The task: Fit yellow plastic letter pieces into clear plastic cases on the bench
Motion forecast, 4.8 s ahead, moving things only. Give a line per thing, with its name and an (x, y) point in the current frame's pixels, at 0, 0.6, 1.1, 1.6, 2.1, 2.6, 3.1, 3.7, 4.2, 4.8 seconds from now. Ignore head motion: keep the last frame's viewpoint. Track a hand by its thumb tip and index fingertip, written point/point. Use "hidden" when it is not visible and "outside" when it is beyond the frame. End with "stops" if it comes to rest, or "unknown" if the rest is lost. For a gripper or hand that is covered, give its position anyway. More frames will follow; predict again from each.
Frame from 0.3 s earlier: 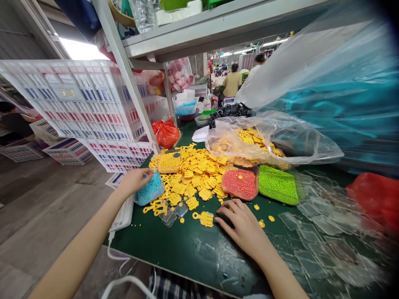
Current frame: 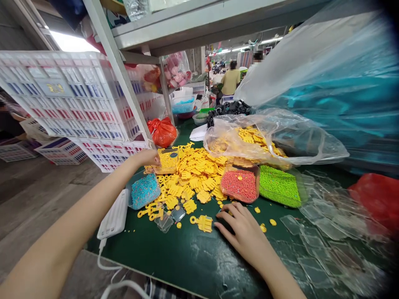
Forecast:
left hand: (159, 165)/(158, 165) (161, 171)/(160, 168) (193, 183)/(191, 185) (212, 223)/(211, 224) (211, 224)/(214, 221) (167, 160)/(164, 164) (171, 169)/(167, 162) (210, 219)/(211, 219) (199, 198)/(200, 198) (183, 159)/(182, 159)
right hand: (217, 222)/(217, 219) (217, 221)/(218, 219) (216, 226)/(216, 222) (213, 233)/(212, 224) (212, 230)/(210, 224) (211, 230)/(210, 225) (213, 228)/(212, 223) (212, 231)/(212, 226) stops

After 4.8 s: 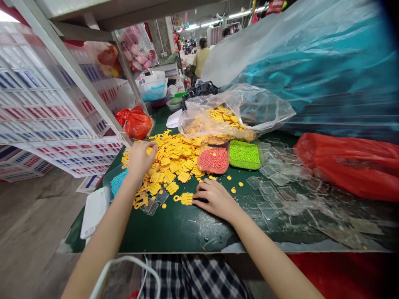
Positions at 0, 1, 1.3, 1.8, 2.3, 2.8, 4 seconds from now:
left hand: (157, 147)/(158, 147) (217, 164)/(214, 166) (216, 162)/(212, 162) (180, 189)/(183, 187) (187, 195)/(187, 194) (190, 202)/(190, 201) (192, 202)/(192, 203)
right hand: (192, 202)/(194, 200) (192, 197)/(197, 198) (194, 195)/(195, 195) (247, 149)/(247, 149) (251, 157)/(253, 154) (249, 154)/(251, 154) (193, 199)/(192, 198)

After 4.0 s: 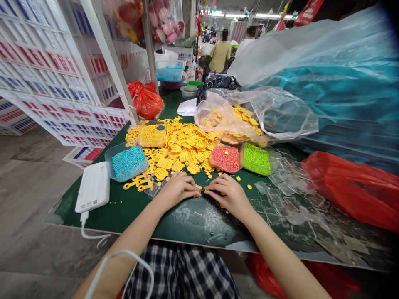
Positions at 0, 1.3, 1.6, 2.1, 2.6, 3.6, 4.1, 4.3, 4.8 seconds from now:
left hand: (201, 195)/(200, 195) (198, 186)/(195, 188) (196, 188)/(195, 188) (195, 182)/(194, 182) (203, 171)/(205, 178) (195, 200)/(192, 196) (222, 170)/(215, 172) (245, 159)/(241, 157) (262, 190)/(268, 180)
right hand: (205, 192)/(203, 191) (196, 197)/(194, 195) (196, 198)/(194, 195) (203, 190)/(201, 190) (268, 143)/(265, 158) (274, 148)/(267, 159) (280, 147)/(271, 157) stops

